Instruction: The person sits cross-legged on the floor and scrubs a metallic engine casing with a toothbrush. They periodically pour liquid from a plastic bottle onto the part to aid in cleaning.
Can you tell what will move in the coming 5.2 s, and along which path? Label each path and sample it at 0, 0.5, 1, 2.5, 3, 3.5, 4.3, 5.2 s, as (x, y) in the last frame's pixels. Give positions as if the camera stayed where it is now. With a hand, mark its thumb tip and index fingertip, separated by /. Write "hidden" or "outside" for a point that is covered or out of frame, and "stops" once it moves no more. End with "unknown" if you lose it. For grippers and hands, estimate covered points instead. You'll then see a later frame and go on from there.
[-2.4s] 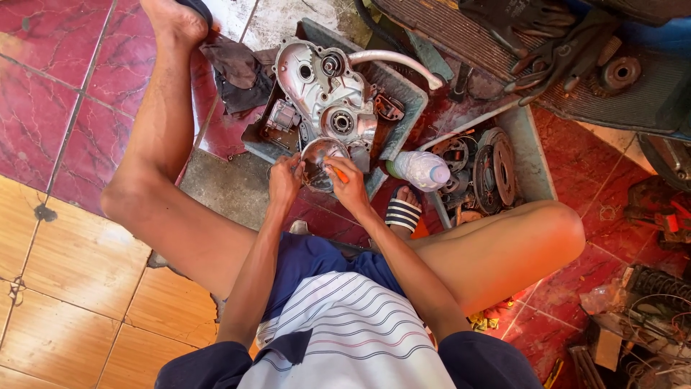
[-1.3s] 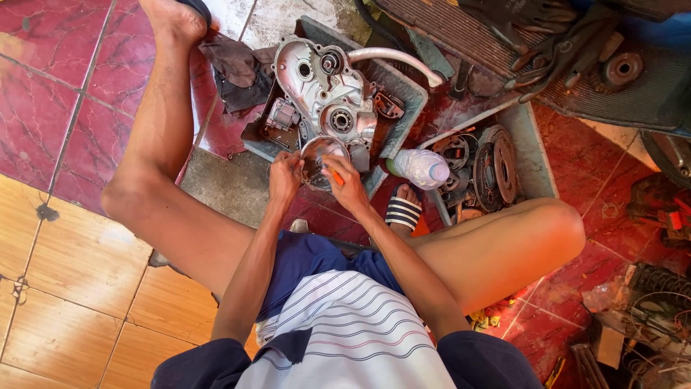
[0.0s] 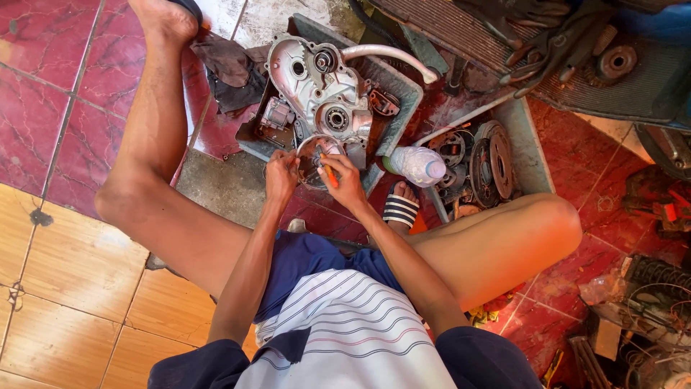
orange-handled brush: (329, 174) (330, 165) (327, 164) (336, 163) (335, 164) (332, 173) (345, 163) (330, 175)
right hand: (318, 170)/(319, 160) (321, 165)/(318, 154) (318, 166)/(313, 155) (326, 162)/(323, 159) (328, 166)/(325, 161) (323, 175)/(317, 173) (333, 162)/(332, 158) (321, 181)/(315, 174)

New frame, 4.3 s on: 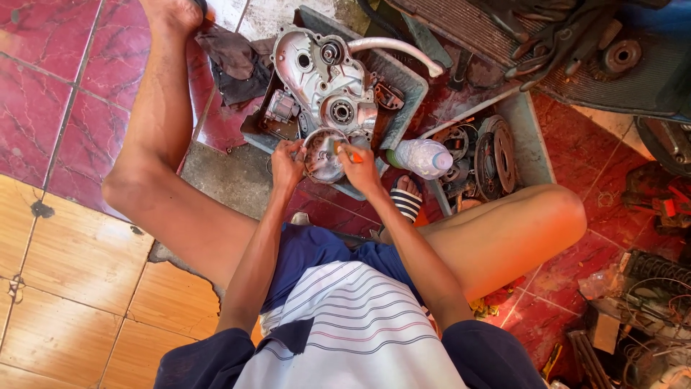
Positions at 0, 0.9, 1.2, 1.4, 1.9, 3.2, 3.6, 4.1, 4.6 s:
orange-handled brush: (350, 155) (335, 167) (340, 165) (338, 165) (341, 155) (335, 157) (345, 145) (337, 150) (336, 156)
right hand: (338, 153)/(336, 150) (325, 173)/(319, 166) (331, 169)/(335, 170) (325, 162)/(323, 160) (328, 153)/(326, 149) (322, 153)/(319, 149) (339, 141)/(333, 150) (327, 150)/(324, 162) (327, 155)/(325, 166)

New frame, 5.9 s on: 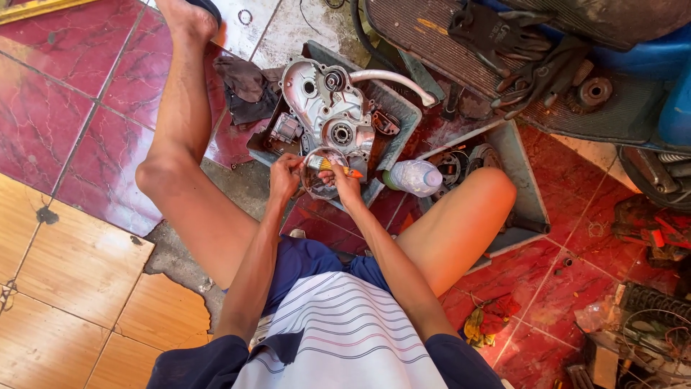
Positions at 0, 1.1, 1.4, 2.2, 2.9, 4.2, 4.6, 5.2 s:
right hand: (332, 163)/(322, 173) (322, 170)/(322, 160) (332, 165)/(332, 156) (329, 166)/(323, 175) (327, 170)/(326, 187) (328, 171)/(329, 189) (330, 168)/(328, 184) (331, 162)/(333, 172)

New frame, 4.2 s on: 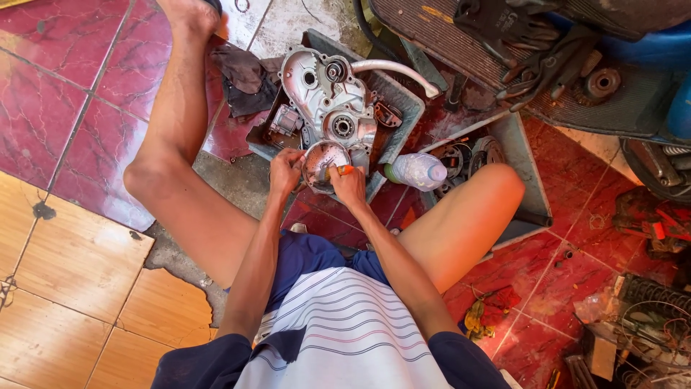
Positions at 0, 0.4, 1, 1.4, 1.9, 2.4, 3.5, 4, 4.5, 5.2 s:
right hand: (330, 165)/(331, 184) (332, 163)/(330, 179) (333, 157)/(336, 167) (330, 162)/(328, 171) (331, 158)/(327, 171) (331, 165)/(328, 176) (335, 169)/(333, 185) (342, 163)/(348, 181) (335, 162)/(337, 182) (321, 168)/(325, 168)

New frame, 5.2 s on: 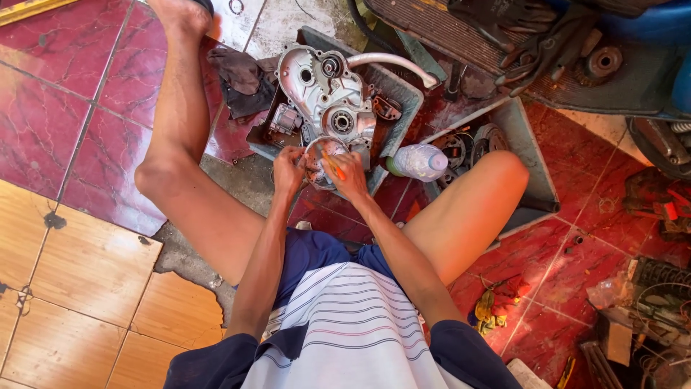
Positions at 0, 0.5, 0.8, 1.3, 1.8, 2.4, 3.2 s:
orange-handled brush: (335, 168) (344, 156) (345, 159) (340, 159) (334, 163) (338, 162) (343, 162)
right hand: (321, 163)/(325, 163) (335, 153)/(332, 167) (332, 149)/(332, 164) (326, 156)/(325, 168) (324, 161)/(324, 176) (329, 161)/(337, 178) (332, 164)/(333, 183)

